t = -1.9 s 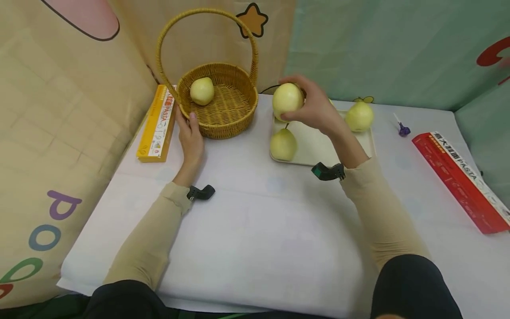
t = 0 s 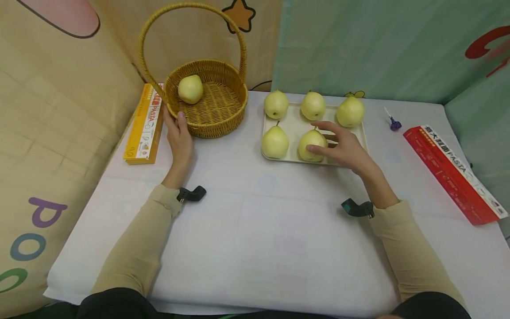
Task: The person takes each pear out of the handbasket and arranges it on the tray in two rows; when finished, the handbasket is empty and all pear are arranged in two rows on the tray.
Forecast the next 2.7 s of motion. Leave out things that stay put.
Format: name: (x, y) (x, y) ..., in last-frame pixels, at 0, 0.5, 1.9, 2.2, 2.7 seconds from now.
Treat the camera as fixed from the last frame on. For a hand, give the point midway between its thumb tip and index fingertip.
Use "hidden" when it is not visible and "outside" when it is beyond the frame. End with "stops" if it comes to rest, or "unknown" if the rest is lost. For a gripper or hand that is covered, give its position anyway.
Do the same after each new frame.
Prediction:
right hand: (310, 136) (317, 124) (250, 93) (228, 87) (200, 80)

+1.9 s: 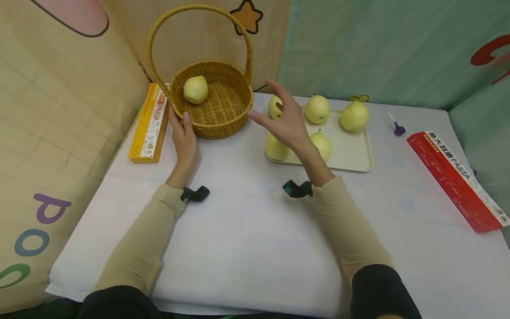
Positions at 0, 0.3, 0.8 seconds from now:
right hand: (256, 95) (234, 89) (207, 81)

